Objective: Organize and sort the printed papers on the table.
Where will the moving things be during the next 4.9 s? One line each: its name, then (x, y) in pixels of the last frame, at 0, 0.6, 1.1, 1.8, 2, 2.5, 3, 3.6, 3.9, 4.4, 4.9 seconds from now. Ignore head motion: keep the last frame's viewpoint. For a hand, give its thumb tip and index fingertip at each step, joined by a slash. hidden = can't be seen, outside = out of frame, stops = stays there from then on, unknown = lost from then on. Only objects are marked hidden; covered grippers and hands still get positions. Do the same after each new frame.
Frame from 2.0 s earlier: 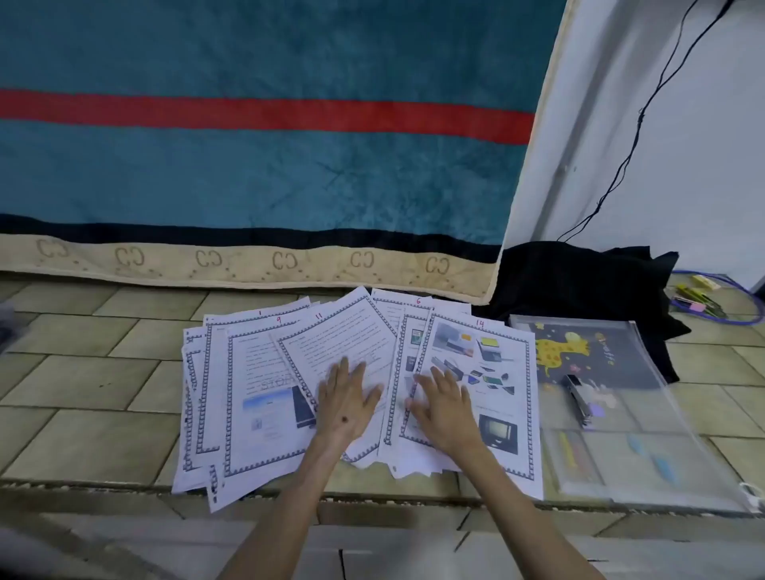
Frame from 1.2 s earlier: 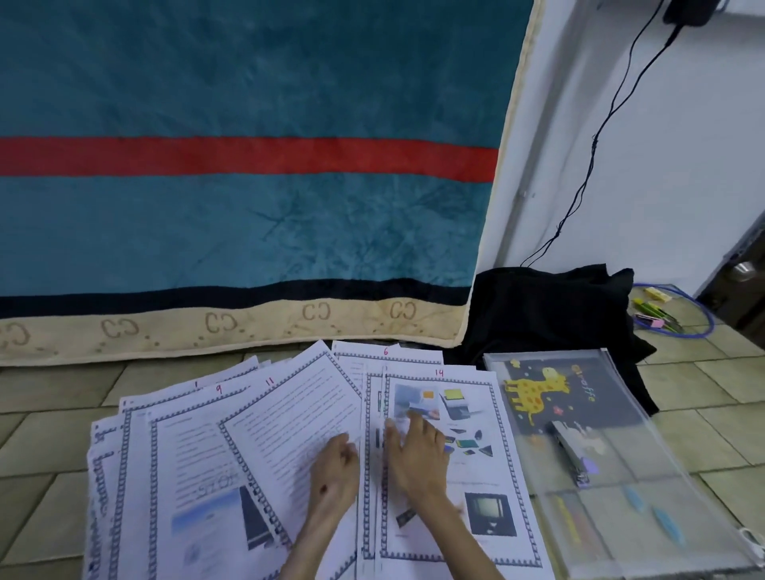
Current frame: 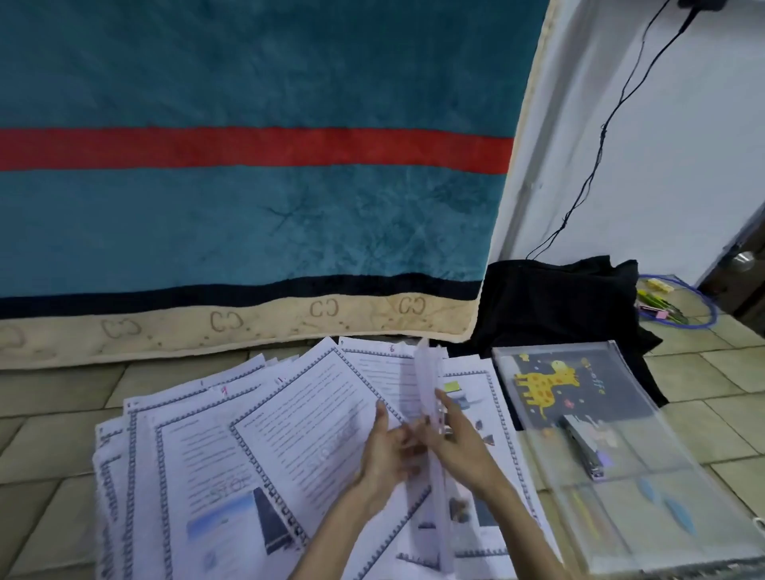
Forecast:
text sheet numbered 1: (147, 466) (147, 466) (147, 466) (147, 466) (147, 466) (186, 488) (159, 460) (75, 468) (81, 399) (487, 417) (557, 440)
device pictures sheet numbered 14: (452, 460) (460, 451) (463, 442) (463, 442) (463, 442) (463, 442) (463, 442) (463, 442) (463, 442) (463, 442) (459, 458)
text sheet numbered 11: (325, 442) (337, 451) (395, 447) (332, 445) stops
monitor picture sheet numbered 9: (215, 496) (215, 496) (258, 497) (253, 510) (298, 479) (259, 494) (235, 407) (236, 505) stops
left hand: (388, 399)/(434, 424) (295, 439)/(294, 444) (275, 443)/(254, 426) (205, 430)/(237, 439) (208, 448)/(234, 451) (144, 484)/(122, 484) (224, 465)/(230, 446) outside outside (359, 438)/(350, 424) (402, 442)/(402, 445)
right hand: (417, 422)/(432, 388) (421, 422)/(431, 382) (417, 442)/(406, 382) (244, 468)/(267, 414) (296, 446)/(305, 377) (252, 457)/(266, 412) (234, 529)/(237, 488) (243, 530)/(244, 499) (245, 456)/(252, 428) (553, 431)/(564, 408) (622, 443)/(620, 429)

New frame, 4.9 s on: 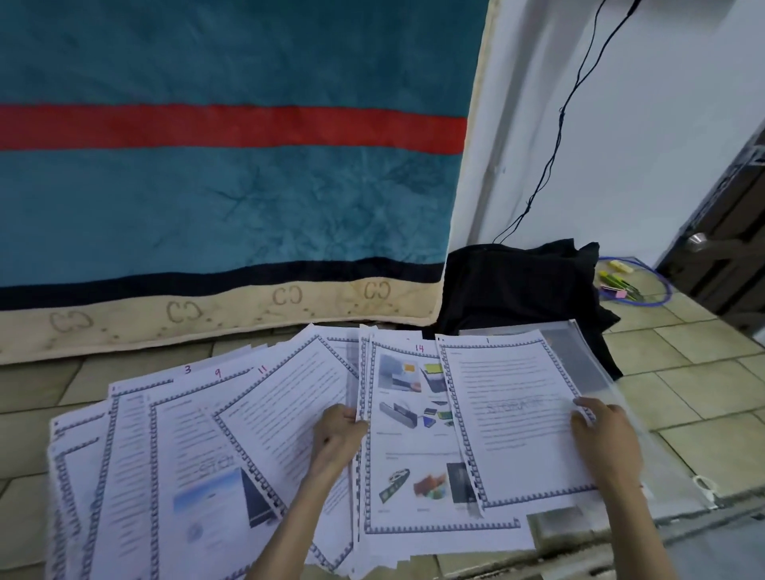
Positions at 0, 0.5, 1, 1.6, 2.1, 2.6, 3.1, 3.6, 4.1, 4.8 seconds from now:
device pictures sheet numbered 14: (424, 437) (345, 456) (374, 446) (426, 445) hidden hidden hidden hidden hidden hidden
text sheet numbered 11: (299, 431) (299, 431) (299, 431) (313, 441) (373, 427) (369, 429) (373, 428) (400, 420) hidden hidden
monitor picture sheet numbered 9: (209, 478) (209, 478) (209, 478) (209, 478) (209, 478) (226, 479) (163, 506) (110, 517) stops
picture sheet numbered 8: hidden (273, 409) (304, 427) (381, 440) hidden hidden hidden hidden hidden hidden
left hand: (368, 424)/(367, 427) (278, 434)/(272, 432) (272, 388)/(322, 416) (258, 420)/(241, 422) (316, 386)/(323, 384) (213, 440)/(131, 447) (102, 462)/(100, 456) (304, 413)/(296, 401) (349, 362)/(377, 379) (327, 410)/(306, 385)
right hand: (579, 415)/(577, 402) (443, 389)/(439, 382) (344, 399)/(360, 376) (394, 413)/(382, 357) (374, 407)/(413, 349) (370, 413)/(415, 347) (372, 414)/(414, 349) (410, 410)/(398, 381) (441, 381)/(428, 364) (439, 404)/(435, 351)

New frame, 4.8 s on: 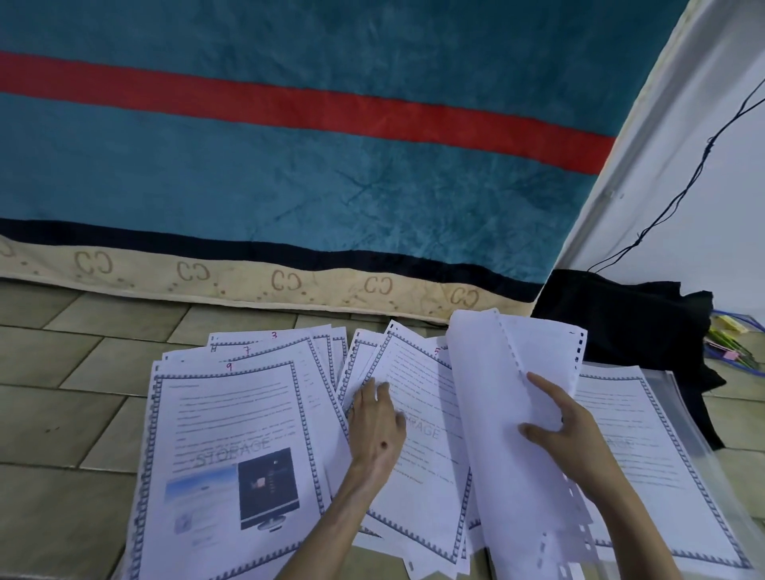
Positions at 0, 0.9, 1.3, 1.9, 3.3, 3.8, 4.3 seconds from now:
monitor picture sheet numbered 9: (229, 469) (229, 469) (229, 469) (229, 469) (187, 463) (199, 449) (210, 444)
text sheet numbered 7: (317, 413) (317, 413) (317, 413) (317, 413) (317, 413) (317, 413) (106, 368)
mostly blank sheet numbered 10: hidden (404, 443) (403, 434) (464, 440) hidden hidden hidden
left hand: (399, 404)/(381, 375) (400, 364)/(382, 354) (362, 362)/(353, 356) (487, 363)/(485, 368) (253, 381)/(262, 369) (192, 366)/(184, 360) (209, 344)/(216, 349)
right hand: (521, 428)/(525, 372) (502, 428)/(516, 375) (502, 424)/(511, 374) (488, 406)/(504, 378) (279, 369)/(292, 320) (302, 377)/(280, 365) (265, 380)/(258, 358)

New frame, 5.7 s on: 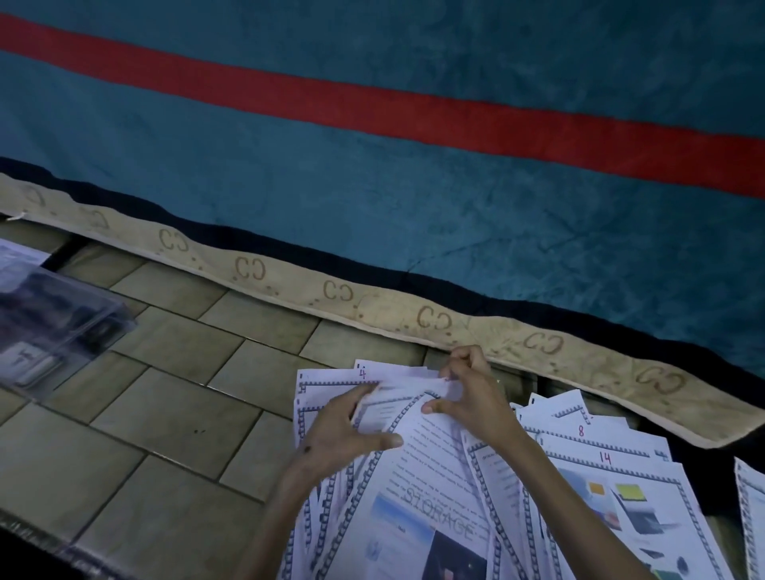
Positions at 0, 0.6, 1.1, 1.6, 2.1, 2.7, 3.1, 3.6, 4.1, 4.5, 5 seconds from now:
text sheet numbered 2: hidden hidden hidden hidden hidden hidden (375, 490) (407, 492) (269, 393) (243, 351) (429, 415)
monitor picture sheet numbered 9: (424, 502) (410, 507) (466, 527) (464, 540) (458, 552) hidden hidden hidden hidden (420, 511) (443, 525)
text sheet numbered 7: (382, 407) (362, 504) outside hidden hidden hidden hidden hidden hidden hidden hidden
blue pictures sheet numbered 15: hidden (320, 489) (364, 527) (364, 530) (396, 537) (479, 537) hidden hidden hidden (330, 478) (330, 478)
hard disk sheet numbered 4: hidden (340, 380) (340, 380) (340, 380) (340, 380) (368, 481) (458, 516) (519, 519) (406, 507) (288, 477) (288, 477)
left hand: (406, 430)/(394, 394) (348, 392)/(419, 409) (329, 444)/(312, 420) (310, 433)/(307, 436) (418, 413)/(415, 411) (309, 438)/(301, 437) (478, 446)/(492, 456) (368, 441)/(357, 437) (219, 336)/(225, 332) (185, 305)/(186, 300) (336, 314)/(317, 314)
right hand: (420, 411)/(439, 383) (396, 470)/(407, 402) (465, 462)/(446, 424) (457, 453)/(443, 421) (417, 466)/(429, 427) (491, 472)/(487, 418) (486, 448)/(483, 428) (561, 465)/(546, 422) (420, 437)/(446, 348) (338, 445)/(356, 432) (463, 422)/(463, 390)

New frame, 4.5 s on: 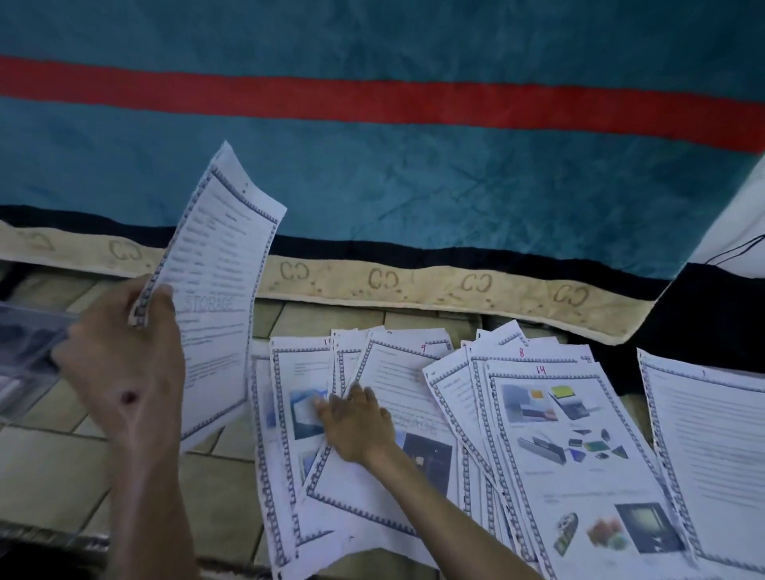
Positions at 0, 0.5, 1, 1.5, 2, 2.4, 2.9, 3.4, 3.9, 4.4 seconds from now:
text sheet numbered 1: (715, 454) (715, 454) (715, 454) (750, 470) (712, 403) (578, 446) (705, 478) (696, 467) stops
text sheet numbered 2: (213, 305) (358, 302) (584, 427) (587, 448) (605, 448) (586, 438) (756, 371) hidden hidden hidden
monitor picture sheet numbered 9: (394, 437) (411, 436) (411, 436) (411, 436) (411, 436) (411, 436) (411, 436) (404, 441) (398, 436) (414, 436)
left hand: (155, 275)/(153, 279) (281, 247)/(269, 261) (531, 408)/(526, 391) (534, 424)/(520, 409) (530, 371)/(533, 389) (568, 413)/(528, 389) (551, 433)/(537, 407) (340, 387)/(330, 385) (350, 387)/(352, 398) (417, 414)/(409, 393)
right hand: (314, 396)/(331, 389) (411, 347)/(411, 326) (654, 423)/(681, 444) outside (743, 396)/(740, 411) (636, 429)/(640, 427) outside (476, 365)/(467, 353) (410, 356)/(407, 348) (401, 359)/(446, 329)

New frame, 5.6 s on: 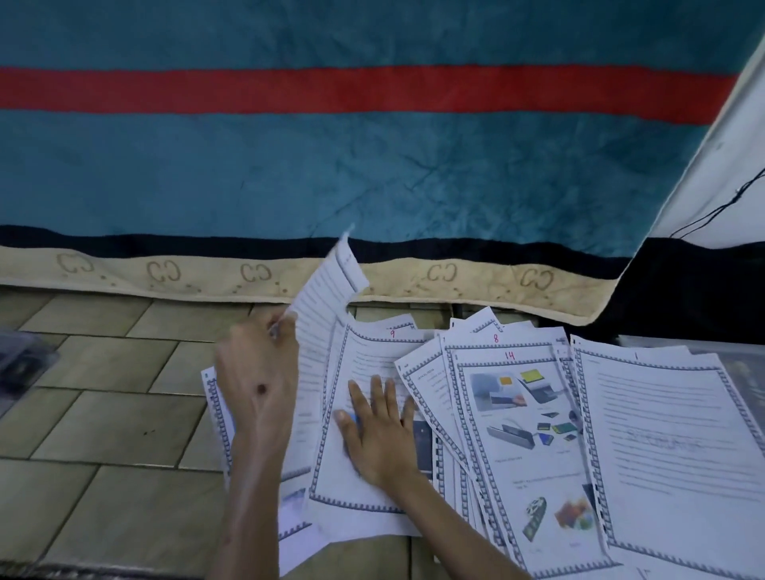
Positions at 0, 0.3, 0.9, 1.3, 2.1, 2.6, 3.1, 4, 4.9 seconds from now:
text sheet numbered 1: (669, 448) (669, 448) (671, 460) (709, 457) (562, 441) (757, 439) outside outside outside
text sheet numbered 3: (308, 347) (327, 301) (553, 390) (558, 430) (556, 433) hidden hidden hidden hidden
device pictures sheet numbered 14: (532, 454) (532, 454) (532, 454) (532, 454) (532, 454) (532, 454) (532, 454) (562, 464) (576, 460)
picture sheet numbered 8: (496, 342) (496, 342) (496, 342) (496, 342) (496, 342) (496, 342) (496, 342) (487, 434) (515, 438)
left hand: (282, 311)/(285, 305) (264, 234)/(260, 229) (476, 321)/(469, 319) (492, 382)/(487, 379) (536, 403)/(498, 385) (624, 415)/(598, 385) (529, 408)/(515, 375) (469, 390)/(474, 385) (508, 363)/(506, 364)
right hand: (342, 413)/(353, 375) (352, 406)/(355, 388) (701, 407)/(731, 393) (757, 427)/outside (596, 430)/(595, 418) outside outside (558, 401)/(557, 363) (499, 431)/(508, 383)

